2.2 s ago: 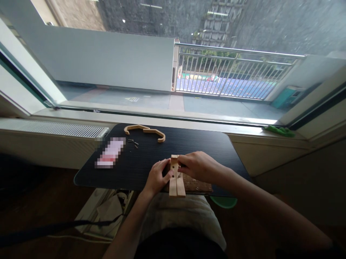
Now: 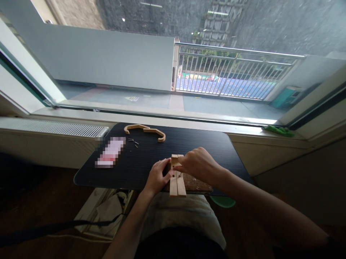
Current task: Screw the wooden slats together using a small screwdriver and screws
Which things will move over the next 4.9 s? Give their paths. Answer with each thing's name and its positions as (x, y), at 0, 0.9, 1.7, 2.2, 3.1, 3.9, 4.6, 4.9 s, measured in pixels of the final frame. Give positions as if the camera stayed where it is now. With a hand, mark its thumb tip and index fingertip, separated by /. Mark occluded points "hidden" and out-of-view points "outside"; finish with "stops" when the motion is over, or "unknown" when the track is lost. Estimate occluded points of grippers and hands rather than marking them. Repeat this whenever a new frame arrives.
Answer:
right hand: (173, 168)/(185, 166) (184, 169)/(179, 168) (179, 171)/(179, 169) (177, 168)/(179, 165) (181, 168)/(181, 165) (184, 170)/(178, 169) (178, 171)/(180, 165) (177, 172)/(181, 165)

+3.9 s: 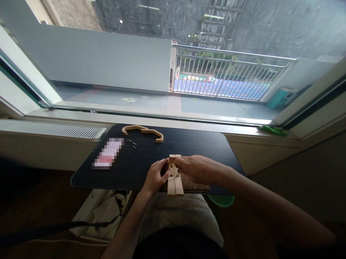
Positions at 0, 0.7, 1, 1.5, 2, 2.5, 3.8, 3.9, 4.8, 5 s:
small dark screwdriver: (179, 170) (178, 166) (177, 166) (178, 167) (179, 168) (183, 163) hidden hidden hidden hidden
right hand: (182, 169)/(176, 168) (176, 171)/(178, 165) (175, 171)/(179, 164) (175, 166)/(182, 163) (177, 172)/(174, 168) (183, 168)/(181, 168) (182, 169)/(182, 172) (182, 170)/(183, 173) (181, 171)/(182, 169) (180, 172)/(179, 169)

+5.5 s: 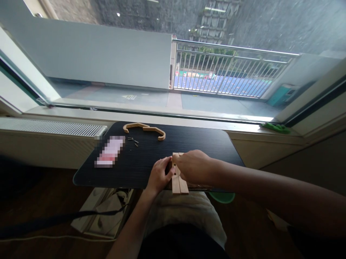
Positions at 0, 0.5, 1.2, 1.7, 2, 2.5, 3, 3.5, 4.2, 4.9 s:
left hand: (172, 168)/(173, 158) (172, 168)/(173, 158) (172, 168)/(172, 158) (172, 168)/(173, 158) (172, 167)/(173, 159) (172, 167)/(173, 158) (172, 167)/(172, 158) (141, 150)/(140, 145) (166, 161)/(166, 154) (170, 164)/(172, 156)
right hand: (182, 170)/(177, 163) (185, 166)/(186, 171) (185, 168)/(179, 170) (184, 169)/(180, 167) (182, 168)/(179, 167) (180, 168)/(179, 162) (181, 167)/(178, 166) (186, 170)/(178, 168) (187, 167)/(180, 164) (186, 173)/(181, 171)

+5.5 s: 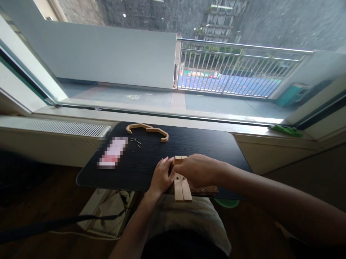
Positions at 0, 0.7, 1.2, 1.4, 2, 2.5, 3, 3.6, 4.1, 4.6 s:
right hand: (189, 176)/(182, 176) (185, 175)/(178, 171) (180, 166)/(179, 165) (177, 166)/(178, 165) (188, 181)/(183, 177) (192, 180)/(183, 180) (186, 176)/(179, 172) (181, 174)/(178, 172) (187, 173)/(182, 170) (188, 174)/(181, 176)

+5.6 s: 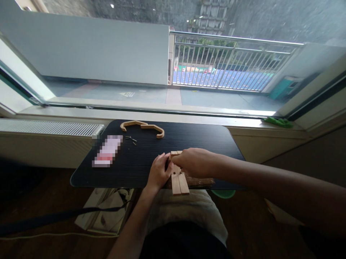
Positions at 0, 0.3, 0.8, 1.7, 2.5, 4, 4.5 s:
right hand: (185, 167)/(177, 166) (184, 167)/(176, 165) (180, 166)/(179, 166) (185, 167)/(178, 167) (187, 169)/(180, 169) (193, 169)/(186, 169) (193, 170)/(187, 171)

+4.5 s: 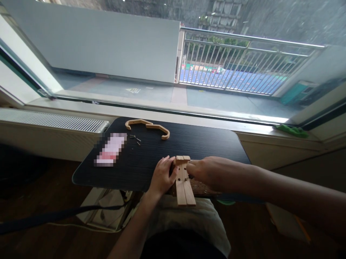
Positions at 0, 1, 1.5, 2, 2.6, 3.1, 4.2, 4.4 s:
right hand: (201, 180)/(194, 181) (191, 181)/(184, 172) (192, 179)/(181, 168) (197, 178)/(191, 175) (193, 176)/(187, 174) (190, 173)/(188, 173) (188, 174)/(185, 175) (184, 177)/(179, 169)

